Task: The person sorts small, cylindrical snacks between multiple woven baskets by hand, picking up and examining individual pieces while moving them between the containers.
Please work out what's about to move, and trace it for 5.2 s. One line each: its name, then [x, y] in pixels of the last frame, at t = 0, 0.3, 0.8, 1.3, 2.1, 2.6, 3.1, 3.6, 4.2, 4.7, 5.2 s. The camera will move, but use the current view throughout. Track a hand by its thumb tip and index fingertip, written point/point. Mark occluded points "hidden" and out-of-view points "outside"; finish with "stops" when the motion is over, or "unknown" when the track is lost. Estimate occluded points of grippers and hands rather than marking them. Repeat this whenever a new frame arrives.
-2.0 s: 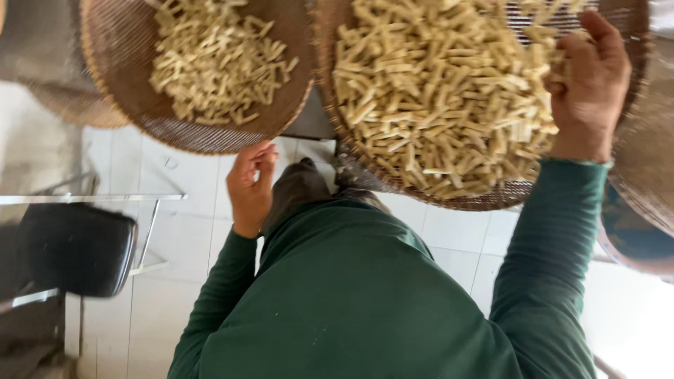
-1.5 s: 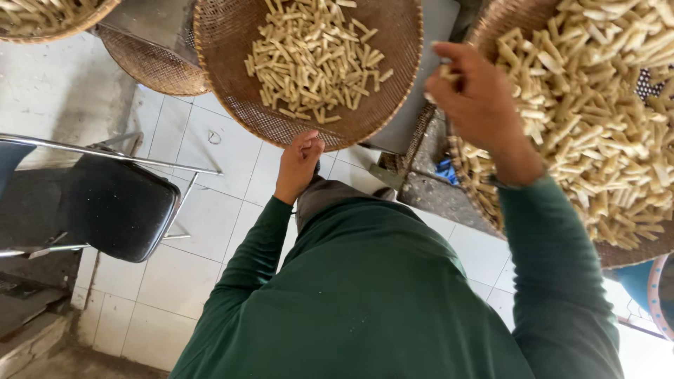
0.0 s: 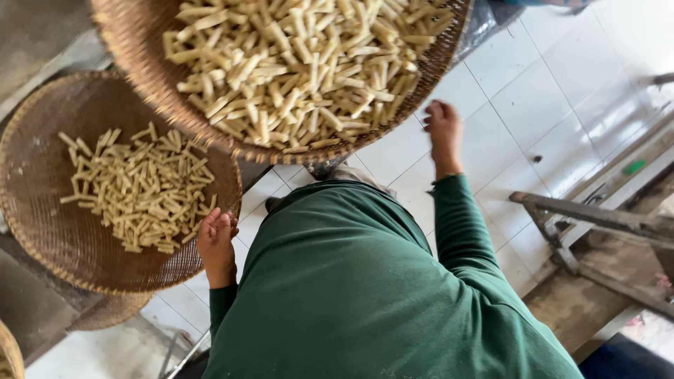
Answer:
blue cloth: hidden hidden hidden hidden hidden hidden hidden hidden [372, 155] [358, 177] [357, 174]
left hand: [224, 216]/[219, 210] [264, 184]/[254, 177] [324, 148]/[315, 136] [321, 160]/[311, 151] [309, 168]/[298, 160] [307, 177]/[296, 168] [306, 179]/[295, 169] [299, 185]/[288, 175] [307, 191]/[298, 178] [370, 138]/[366, 120] [359, 172]/[346, 143]
right hand: [434, 103]/[431, 100] [397, 106]/[396, 98] [408, 81]/[406, 72] [436, 100]/[433, 105] [435, 113]/[438, 104] [448, 104]/[441, 91] [453, 100]/[424, 99] [450, 95]/[419, 103] [372, 147]/[364, 133] [360, 169]/[355, 160] [405, 211]/[396, 194]

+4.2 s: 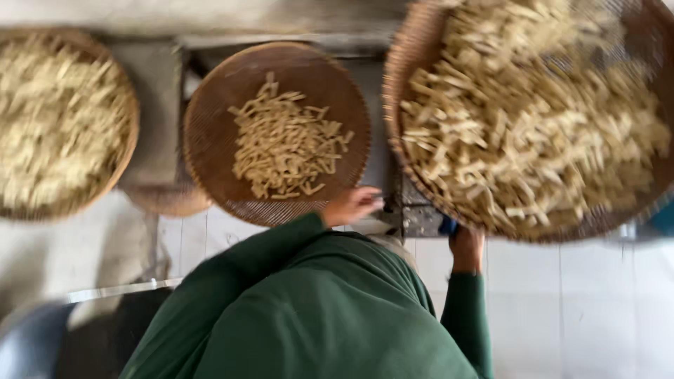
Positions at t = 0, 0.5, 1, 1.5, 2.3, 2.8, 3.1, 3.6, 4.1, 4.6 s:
blue cloth: [449, 224] [429, 228] [433, 224] [426, 213] stops
handful of snack sticks: hidden hidden hidden hidden hidden hidden hidden hidden [562, 126] [385, 126]
left hand: [380, 205]/[379, 192] [462, 209]/[470, 195] [431, 226]/[439, 197] [321, 190]/[322, 180] [260, 195]/[264, 192] [245, 198]/[248, 197] [320, 149]/[320, 134] [455, 87]/[465, 76] [462, 89]/[483, 95] [356, 102]/[377, 102]
right hand: [451, 220]/[455, 205] [433, 225]/[434, 216] [448, 282]/[450, 265] [461, 127]/[452, 106] [326, 157]/[332, 151] [437, 115]/[435, 97] [503, 125]/[525, 106] [516, 119]/[530, 109] [594, 112]/[567, 95] [412, 106]/[376, 102]

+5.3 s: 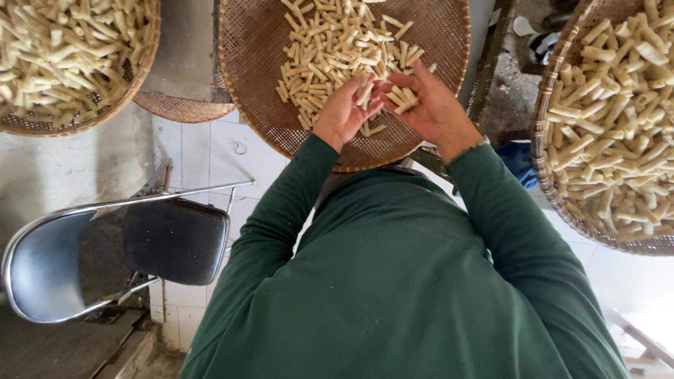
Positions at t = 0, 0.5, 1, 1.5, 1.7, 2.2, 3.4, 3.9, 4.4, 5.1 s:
handful of snack sticks: hidden hidden hidden hidden outside outside [379, 94] [364, 98] hidden hidden
single pale snack stick: hidden hidden hidden hidden hidden hidden hidden hidden [361, 94] [460, 189]
left hand: [360, 75]/[375, 78] [424, 67]/[424, 44] [623, 93]/[649, 55] [603, 86]/[621, 58] [647, 28]/[645, 26] outside [358, 61]/[365, 52] [347, 67]/[352, 65] [365, 100]/[364, 92] [453, 187]/[454, 184]
right hand: [423, 61]/[391, 76] [520, 149]/[547, 124] outside outside outside outside [406, 66]/[371, 73] [384, 70]/[356, 80] [416, 176]/[419, 156] [515, 263]/[518, 255]

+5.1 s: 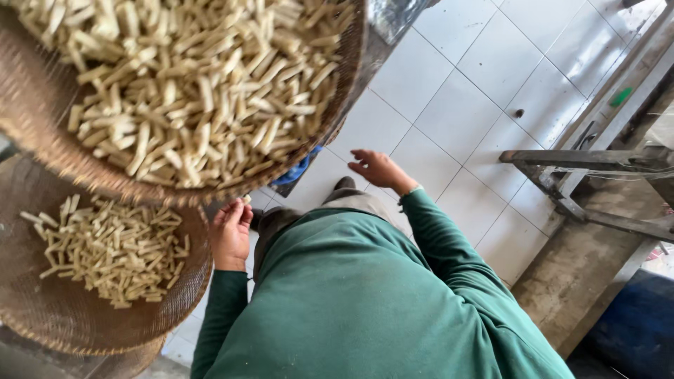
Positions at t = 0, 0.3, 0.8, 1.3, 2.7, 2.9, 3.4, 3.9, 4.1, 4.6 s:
single pale snack stick: [245, 199] [272, 181] [314, 154] [352, 128] [353, 109] [354, 105] [410, 23] [395, 30] [386, 38] [372, 52]
left hand: [238, 206]/[238, 203] [275, 182]/[276, 178] [304, 155]/[304, 149] [348, 135]/[344, 132] [352, 111]/[341, 110] [356, 102]/[341, 102] [410, 29]/[410, 24] [393, 37]/[394, 27] [383, 45]/[384, 35] [367, 59]/[368, 48]
right hand: [350, 166]/[352, 153] [417, 73]/[418, 65] unknown

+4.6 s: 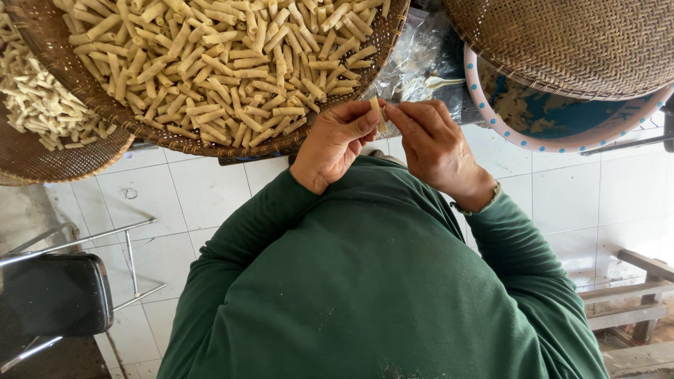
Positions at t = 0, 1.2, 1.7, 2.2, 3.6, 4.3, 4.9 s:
single pale snack stick: [377, 113] [350, 107] [254, 107] [174, 134] hidden hidden hidden
left hand: [371, 114]/[382, 106] [343, 110]/[350, 99] [257, 118]/[256, 95] [184, 138]/[179, 118] [28, 108]/[14, 105] [73, 160]/[74, 157] [33, 120]/[24, 112]
right hand: [404, 127]/[388, 105] [354, 125]/[375, 102] [272, 126]/[285, 94] [197, 150]/[187, 124] [255, 36]/[260, 0] outside outside

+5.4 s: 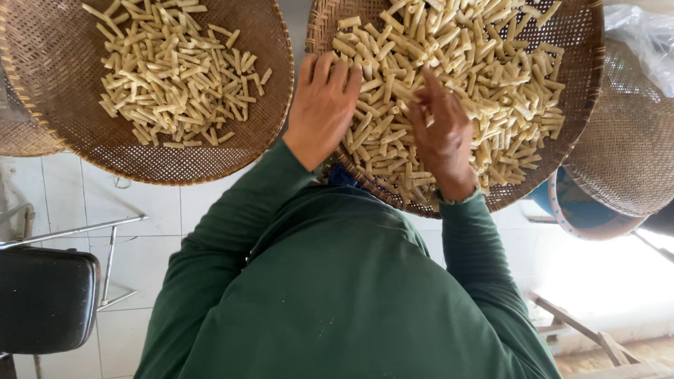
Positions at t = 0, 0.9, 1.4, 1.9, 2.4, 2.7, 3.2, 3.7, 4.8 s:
few pale snack sticks: hidden hidden [361, 42] [239, 35] [140, 77] hidden hidden hidden hidden
handful of snack sticks: hidden hidden [461, 96] [318, 73] [192, 71] [212, 61] hidden hidden hidden
left hand: [345, 91]/[354, 67] [352, 101]/[372, 94] [352, 21]/[376, 22] [208, 19]/[248, 16] [123, 71]/[128, 55] [116, 82]/[102, 60] [218, 120]/[209, 103] [343, 127]/[348, 101] [408, 131]/[414, 120]
right hand: [414, 98]/[430, 69] [396, 94]/[396, 60] [472, 84]/[480, 62] [320, 63]/[320, 33] [194, 73]/[200, 26] [231, 68]/[232, 11] [379, 105]/[401, 66] [390, 133]/[395, 85] [422, 126]/[454, 91]

